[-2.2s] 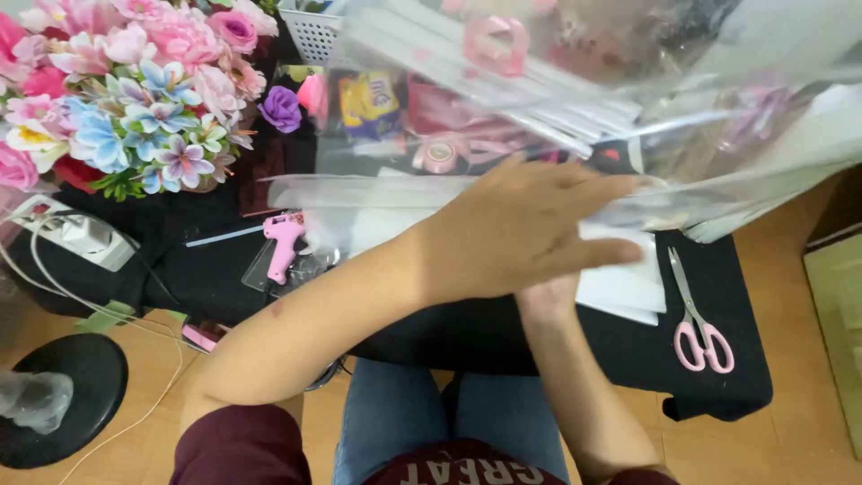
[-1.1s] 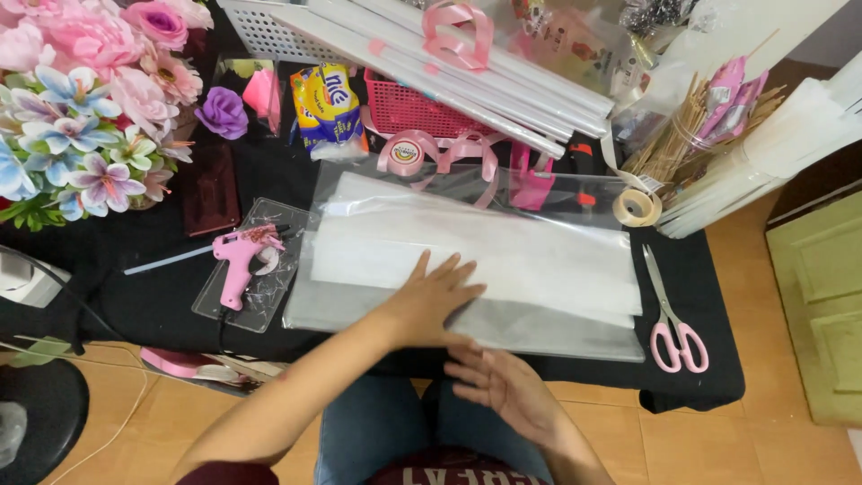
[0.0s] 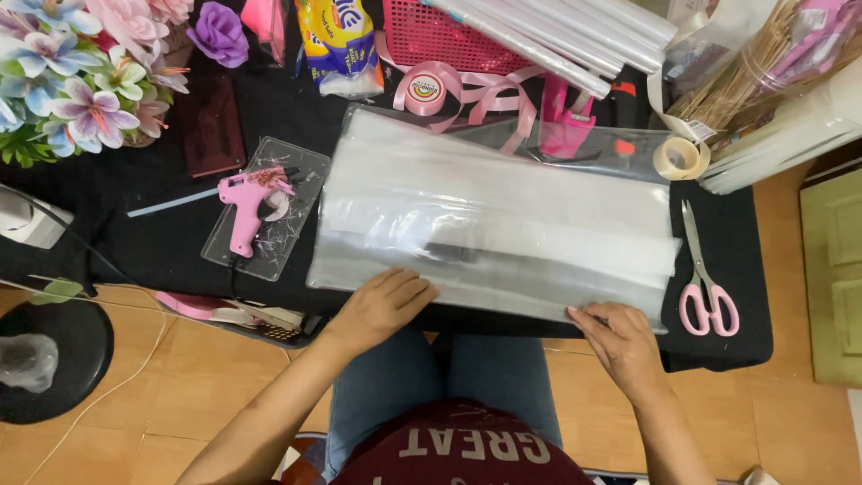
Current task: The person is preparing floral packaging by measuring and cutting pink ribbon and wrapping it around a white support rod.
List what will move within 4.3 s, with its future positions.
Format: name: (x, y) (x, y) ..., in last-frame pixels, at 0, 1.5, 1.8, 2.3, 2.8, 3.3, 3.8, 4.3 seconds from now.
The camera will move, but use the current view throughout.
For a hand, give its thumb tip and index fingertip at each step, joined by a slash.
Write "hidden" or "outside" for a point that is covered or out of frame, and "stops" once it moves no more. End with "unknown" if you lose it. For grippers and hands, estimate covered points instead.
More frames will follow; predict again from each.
left hand: (417, 296)/(433, 289) (407, 303)/(416, 293) (399, 292)/(407, 286) (403, 280)/(401, 284) (467, 296)/(468, 301) (482, 309)/(483, 299) (477, 304)/(482, 296) (451, 300)/(451, 289)
right hand: (581, 326)/(574, 311) (637, 326)/(627, 312) (639, 318)/(627, 312) (639, 315)/(632, 313) (603, 323)/(605, 304) (532, 301)/(527, 297) (544, 312)/(539, 303) (553, 315)/(544, 305)

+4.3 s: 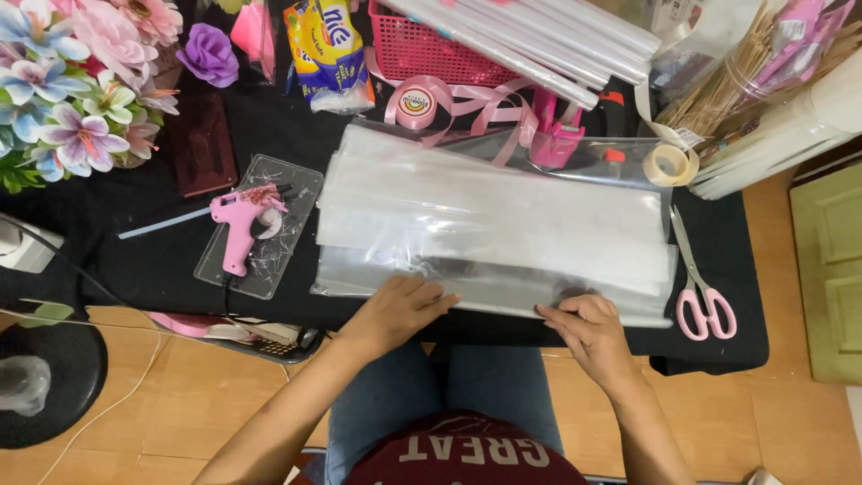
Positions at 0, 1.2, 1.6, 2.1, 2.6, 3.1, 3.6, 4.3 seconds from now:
left hand: (448, 310)/(447, 298) (377, 293)/(374, 283) (489, 306)/(486, 306) (493, 305)/(492, 308) (493, 303)/(492, 308) (489, 303)/(487, 300) (436, 298)/(439, 295) (420, 295)/(425, 298)
right hand: (550, 322)/(540, 312) (561, 319)/(551, 309) (564, 325)/(561, 317) (546, 326)/(542, 319) (539, 311)/(539, 308) (530, 312)/(528, 307) (532, 311)/(529, 309) (550, 312)/(543, 304)

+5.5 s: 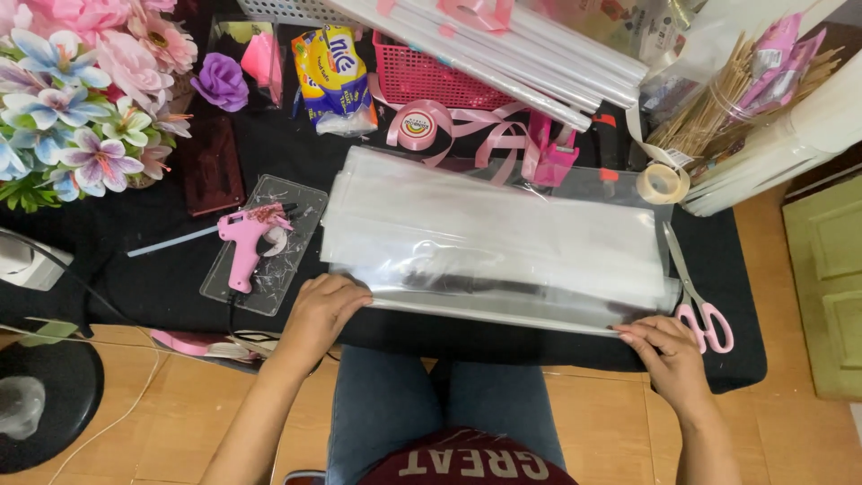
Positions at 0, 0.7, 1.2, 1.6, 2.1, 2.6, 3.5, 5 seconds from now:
clear cellophane wrapping sheet: (501, 248) (501, 249) (497, 258) (495, 266) (496, 268) (492, 271) (481, 275) (483, 290)
pink ribbon loop: (502, 148) (502, 148) (500, 158) (499, 165) (496, 170) (495, 178) (484, 186) (486, 230)
left hand: (367, 303)/(371, 297) (362, 315)/(369, 299) (358, 303)/(370, 300) (363, 319)/(366, 309) (363, 314)/(372, 302) (371, 305)/(378, 297) (410, 314)/(409, 313) (451, 324)/(453, 320)
right hand: (627, 337)/(616, 327) (623, 341)/(620, 330) (628, 331)/(617, 324) (616, 343)/(615, 333) (625, 334)/(608, 326) (613, 330)/(604, 320) (563, 329)/(561, 317) (537, 338)/(537, 323)

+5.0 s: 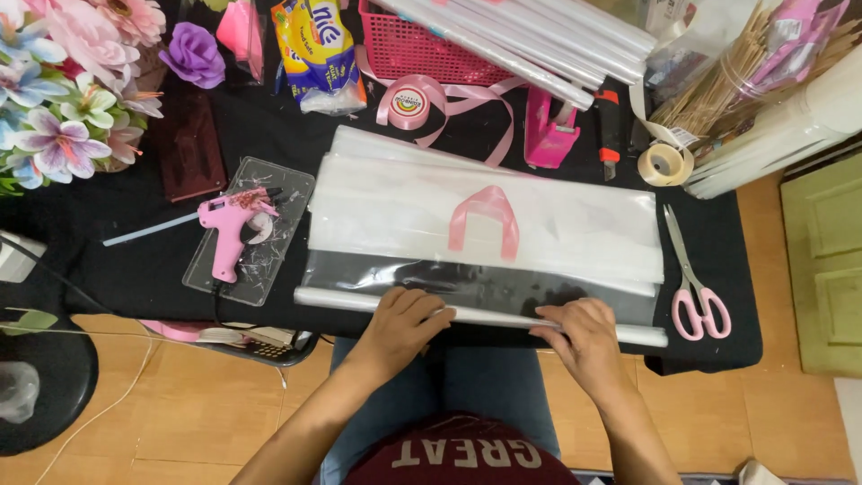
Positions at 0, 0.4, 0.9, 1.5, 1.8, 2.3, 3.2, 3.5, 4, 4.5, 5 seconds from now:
clear cellophane wrapping sheet: (481, 280) (480, 278) (473, 285) (471, 291) (471, 293) (477, 304) (461, 288) (428, 271) stops
pink ribbon loop: (485, 220) (482, 228) (475, 245) (474, 260) (474, 261) (478, 268) (471, 322) (447, 287) stops
left hand: (448, 316)/(450, 312) (459, 312)/(456, 303) (455, 306)/(451, 305) (462, 304)/(448, 300) (470, 300)/(460, 296) (468, 309)/(462, 304) (501, 240)/(497, 249) (456, 206)/(469, 212) (462, 211)/(474, 218) stops
right hand: (536, 328)/(536, 313) (533, 324)/(533, 311) (535, 326)/(536, 316) (534, 321)/(533, 311) (538, 308)/(534, 301) (548, 326)/(535, 304) (556, 220)/(556, 201) (577, 116)/(578, 117) (565, 96)/(571, 100) (558, 105)/(563, 104) (555, 120)/(569, 103)

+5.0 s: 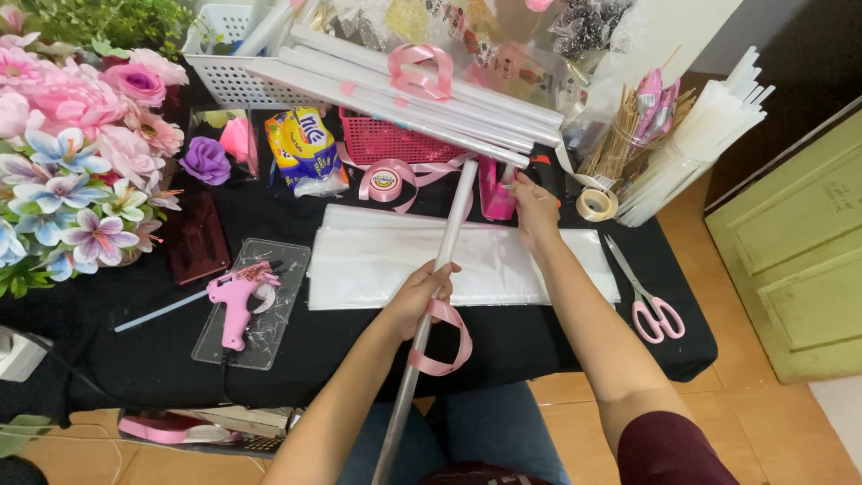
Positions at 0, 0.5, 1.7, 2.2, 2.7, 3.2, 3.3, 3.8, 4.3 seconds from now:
clear cellophane wrapping sheet: (424, 323) (424, 323) (426, 327) (432, 325) (426, 321) (425, 339) (423, 339) (430, 336) (443, 341)
pink ribbon loop: (442, 338) (441, 340) (443, 344) (447, 348) (445, 360) (442, 383) (441, 383) (444, 380) (440, 416)
left hand: (447, 265)/(458, 271) (447, 266)/(455, 273) (450, 272)/(457, 277) (451, 271)/(454, 275) (451, 302)/(432, 293) (450, 315)/(442, 316) (449, 316)/(442, 318) (450, 319)/(442, 314) (451, 321)/(466, 328)
right hand: (504, 187)/(513, 174) (507, 198)/(509, 200) (503, 198)/(512, 210) (496, 212)/(498, 214) (469, 284)/(473, 289) (474, 260)/(473, 267) (471, 257)/(469, 265) (465, 255)/(467, 258) (466, 268)/(459, 260)

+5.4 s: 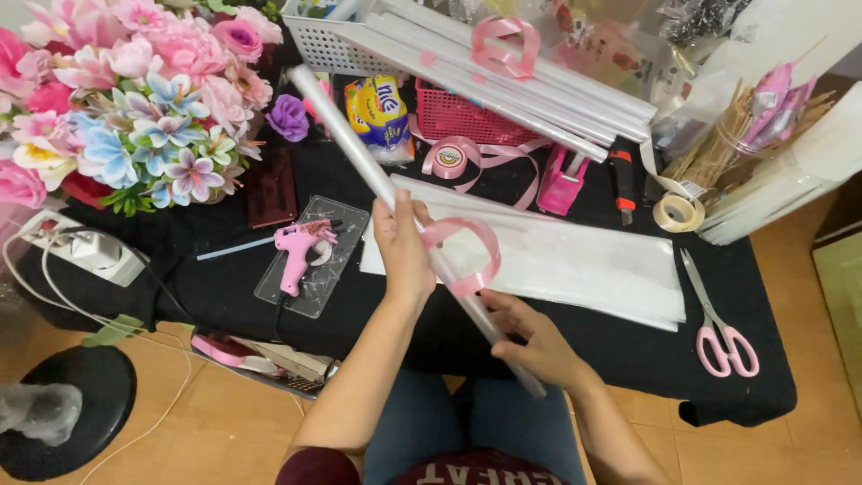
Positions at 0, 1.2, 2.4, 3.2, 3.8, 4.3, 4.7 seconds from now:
pink ribbon loop: (463, 256) (428, 213) (441, 210) stops
left hand: (402, 196)/(409, 200) (437, 213)/(442, 228) (447, 215)/(449, 229) stops
right hand: (485, 346)/(483, 294) (547, 316)/(547, 311) (574, 159)/(576, 165) (569, 174)/(573, 173) (569, 183)/(571, 187) (566, 183)/(567, 184) (567, 186)/(567, 191)

